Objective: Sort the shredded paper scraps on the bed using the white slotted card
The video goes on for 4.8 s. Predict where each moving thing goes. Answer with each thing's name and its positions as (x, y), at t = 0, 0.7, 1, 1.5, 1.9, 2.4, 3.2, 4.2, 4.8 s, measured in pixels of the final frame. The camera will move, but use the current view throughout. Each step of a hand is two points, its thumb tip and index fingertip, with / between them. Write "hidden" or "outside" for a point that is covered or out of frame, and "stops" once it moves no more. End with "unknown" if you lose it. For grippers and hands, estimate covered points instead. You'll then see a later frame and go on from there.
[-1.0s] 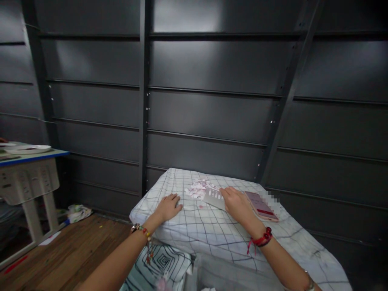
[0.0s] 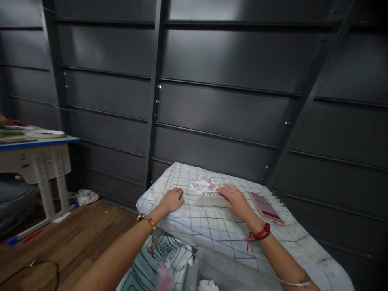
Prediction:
white slotted card: (210, 200) (210, 200) (219, 196) (203, 204) (202, 202) (191, 211) (219, 191) (210, 186) (222, 185)
left hand: (181, 198)/(184, 194) (181, 197)/(184, 193) (181, 197)/(184, 195) (182, 205)/(183, 197) (176, 205)/(179, 197) (176, 205)/(179, 199) unknown
right hand: (224, 194)/(215, 192) (223, 195)/(214, 194) (233, 194)/(225, 191) (218, 199)/(211, 198) (217, 201)/(210, 200) (209, 209)/(201, 208) (231, 188)/(226, 184) (222, 187)/(215, 180) (233, 190)/(227, 182)

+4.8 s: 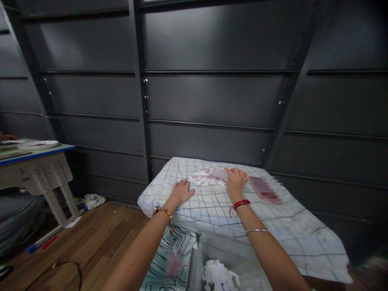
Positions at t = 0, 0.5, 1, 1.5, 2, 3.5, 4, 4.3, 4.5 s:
white slotted card: (219, 174) (200, 170) (196, 167) (198, 173) (202, 174) hidden (219, 163) (228, 171) (225, 171)
left hand: (194, 190)/(190, 183) (193, 189)/(187, 183) (193, 190)/(183, 180) (192, 191)/(183, 183) (194, 191)/(182, 181) (194, 191)/(184, 182) stops
right hand: (230, 177)/(224, 170) (207, 164)/(204, 164) (199, 161)/(199, 158) (203, 167)/(199, 166) (209, 168)/(206, 169) unknown

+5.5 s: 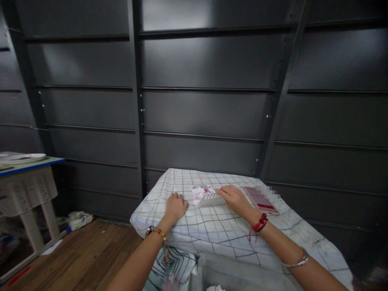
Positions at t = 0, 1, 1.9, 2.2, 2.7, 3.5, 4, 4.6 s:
right hand: (223, 192)/(216, 192) (230, 193)/(220, 193) (230, 195)/(221, 195) (228, 195)/(218, 194) (222, 195)/(215, 194) stops

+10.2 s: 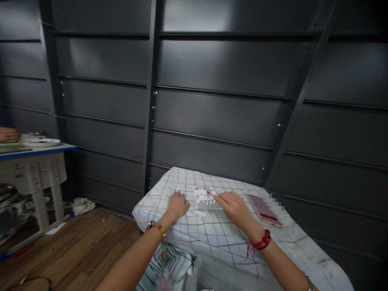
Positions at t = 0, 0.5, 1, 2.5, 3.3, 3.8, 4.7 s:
white slotted card: (209, 205) (212, 205) (216, 207) (216, 214) (221, 213) (220, 213) (229, 228)
left hand: (187, 201)/(183, 198) (187, 201)/(184, 197) (187, 201)/(183, 198) (186, 201)/(183, 198) (188, 201)/(186, 198) (193, 207)/(188, 200) (190, 211)/(187, 202)
right hand: (221, 199)/(214, 198) (227, 199)/(218, 199) (232, 201)/(221, 199) (234, 208)/(222, 208) (240, 211)/(227, 208) (238, 210)/(224, 205) (255, 226)/(238, 225)

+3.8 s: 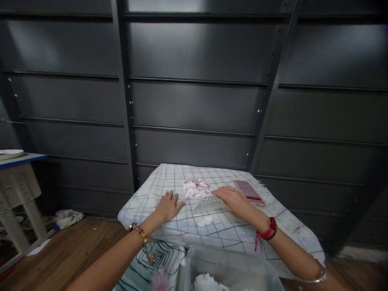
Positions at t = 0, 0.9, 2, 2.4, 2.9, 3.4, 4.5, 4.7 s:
white slotted card: (208, 204) (217, 217) (200, 189) (203, 191) (202, 197) (200, 197) (202, 194) (201, 193)
right hand: (224, 198)/(211, 196) (240, 211)/(224, 213) (214, 185)/(204, 181) (217, 188)/(206, 182) (215, 190)/(204, 186) stops

